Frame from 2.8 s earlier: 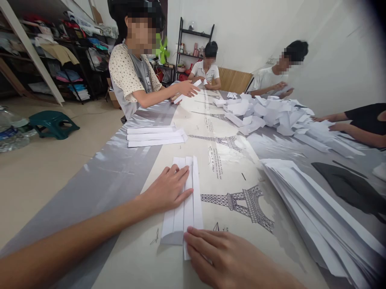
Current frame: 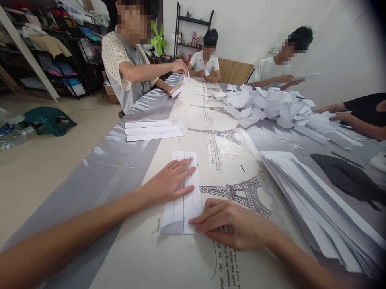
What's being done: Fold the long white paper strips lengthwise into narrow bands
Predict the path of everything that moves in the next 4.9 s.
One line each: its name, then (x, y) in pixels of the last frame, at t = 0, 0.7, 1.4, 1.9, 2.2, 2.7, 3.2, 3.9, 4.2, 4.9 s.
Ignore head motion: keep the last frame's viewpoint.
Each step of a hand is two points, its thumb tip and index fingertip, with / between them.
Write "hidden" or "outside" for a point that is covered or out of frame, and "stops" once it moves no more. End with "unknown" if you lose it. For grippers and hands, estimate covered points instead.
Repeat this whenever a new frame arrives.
left hand: (194, 188)/(197, 170) (193, 188)/(195, 171) (196, 184)/(197, 166) (196, 185)/(195, 162) stops
right hand: (206, 232)/(192, 234) (205, 266)/(197, 262) (201, 211)/(191, 206) (197, 204)/(190, 184) (201, 177)/(192, 165) (199, 167)/(191, 157) (200, 169)/(191, 158) (201, 169)/(192, 159) (201, 167)/(192, 158) (197, 165)/(193, 154)

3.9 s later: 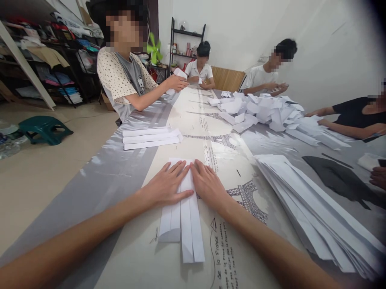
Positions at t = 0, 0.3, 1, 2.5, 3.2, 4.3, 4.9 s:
folded white paper strip: (189, 205) (189, 205) (189, 203) (188, 196) stops
left hand: (194, 193)/(192, 167) (193, 193)/(192, 167) (194, 192)/(192, 166) (192, 186)/(186, 168) (197, 212)/(195, 179) (203, 230)/(198, 187) (202, 229)/(198, 186)
right hand: (199, 175)/(189, 165) (198, 173)/(190, 164) (194, 171)/(190, 160) (203, 236)/(194, 201) (205, 224)/(193, 202) (219, 246)/(202, 221) (221, 247)/(203, 231)

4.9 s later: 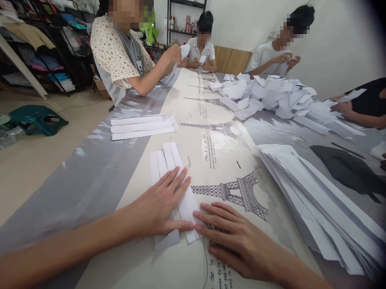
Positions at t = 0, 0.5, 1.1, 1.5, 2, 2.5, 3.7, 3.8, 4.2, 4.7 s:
folded white paper strip with curled end: (162, 195) (162, 195) (158, 187) (147, 189) stops
left hand: (193, 227)/(192, 180) (194, 227)/(199, 185) (183, 182)/(179, 156) (180, 169)/(179, 152) (176, 169)/(179, 160) (176, 169)/(180, 166) (175, 170)/(181, 167) (175, 170)/(181, 167) (178, 173)/(182, 170) (176, 181)/(185, 181)
right hand: (214, 246)/(195, 229) (212, 242)/(194, 228) (207, 237)/(197, 235) (187, 202)/(198, 212) (186, 195)/(176, 174) (186, 194)/(175, 176) unknown

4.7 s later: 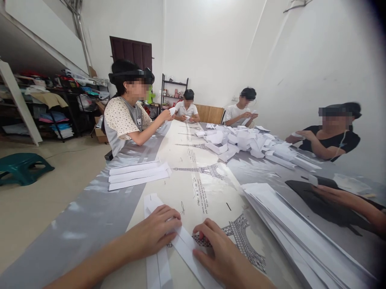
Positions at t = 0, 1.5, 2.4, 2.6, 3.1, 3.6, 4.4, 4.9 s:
folded white paper strip: (180, 239) (174, 232) (164, 255) (167, 270) (176, 286) (177, 288) (179, 239) (193, 241)
left hand: (174, 233)/(182, 231) (172, 233)/(164, 234) (182, 244)/(164, 250) (183, 256)/(160, 258) (182, 271)/(165, 278) (175, 283)/(164, 288) (182, 243)/(159, 256) (189, 275)/outside
right hand: (203, 253)/(195, 241) (203, 224)/(202, 231) (202, 220)/(208, 242) (201, 224)/(213, 245) (196, 232)/(203, 252) (193, 240)/(199, 255) (200, 231)/(198, 250) (205, 221)/(217, 243)

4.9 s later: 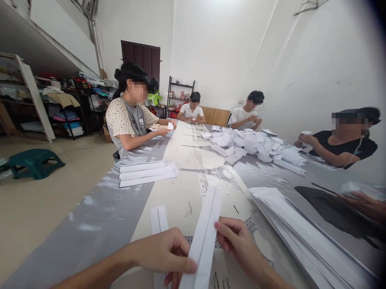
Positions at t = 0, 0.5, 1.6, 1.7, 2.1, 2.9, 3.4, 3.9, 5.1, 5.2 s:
folded white paper strip: (203, 239) (207, 240) (206, 239) (205, 240) (203, 242) (189, 208) (191, 206) (189, 206) (185, 203) (185, 207)
left hand: (201, 270)/(188, 288) (196, 259)/(184, 266) (191, 256)/(179, 262) (190, 258)/(178, 264) (187, 261)/(176, 266) (162, 197)/(159, 206) (162, 194)/(159, 201) (160, 194)/(159, 200) (158, 181)/(155, 187) (158, 182)/(156, 185)
right hand: (215, 221)/(226, 243) (216, 220)/(225, 244) (221, 213)/(232, 234) (221, 211)/(232, 230) (223, 209)/(234, 232) (225, 206)/(225, 219) (222, 207)/(223, 222) (219, 211)/(216, 219) (217, 221)/(213, 217) (216, 229)/(208, 211)

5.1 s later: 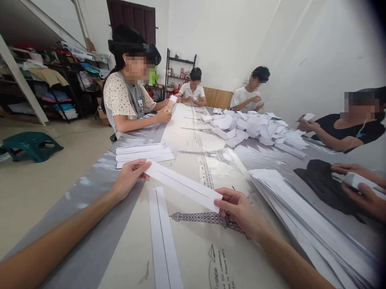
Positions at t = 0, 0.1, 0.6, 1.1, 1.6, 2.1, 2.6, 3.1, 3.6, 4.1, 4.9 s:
folded white paper strip: (182, 184) (183, 187) (186, 195) (188, 197) (191, 207) (183, 219) (183, 217) (181, 216) (183, 216) (185, 203) (209, 195)
folded white paper strip with curled end: (162, 233) (162, 233) (162, 233) (160, 229) (165, 213) (168, 215) (166, 215) stops
left hand: (154, 162)/(151, 168) (155, 163)/(152, 167) (154, 166)/(156, 159) (163, 198)/(164, 206) (172, 187)/(171, 187) (180, 198)/(178, 187) (181, 203)/(181, 186) (178, 203)/(178, 192) (180, 203)/(183, 189) (178, 198)/(182, 179) (176, 190)/(176, 197)
right hand: (215, 201)/(210, 196) (214, 207)/(206, 191) (217, 223)/(201, 222) (215, 230)/(198, 229) (200, 244)/(198, 255) (192, 268)/(189, 274) (189, 267)/(186, 277) (188, 257)/(177, 255) (182, 275)/(181, 271) (209, 238)/(193, 228) (247, 194)/(248, 194)

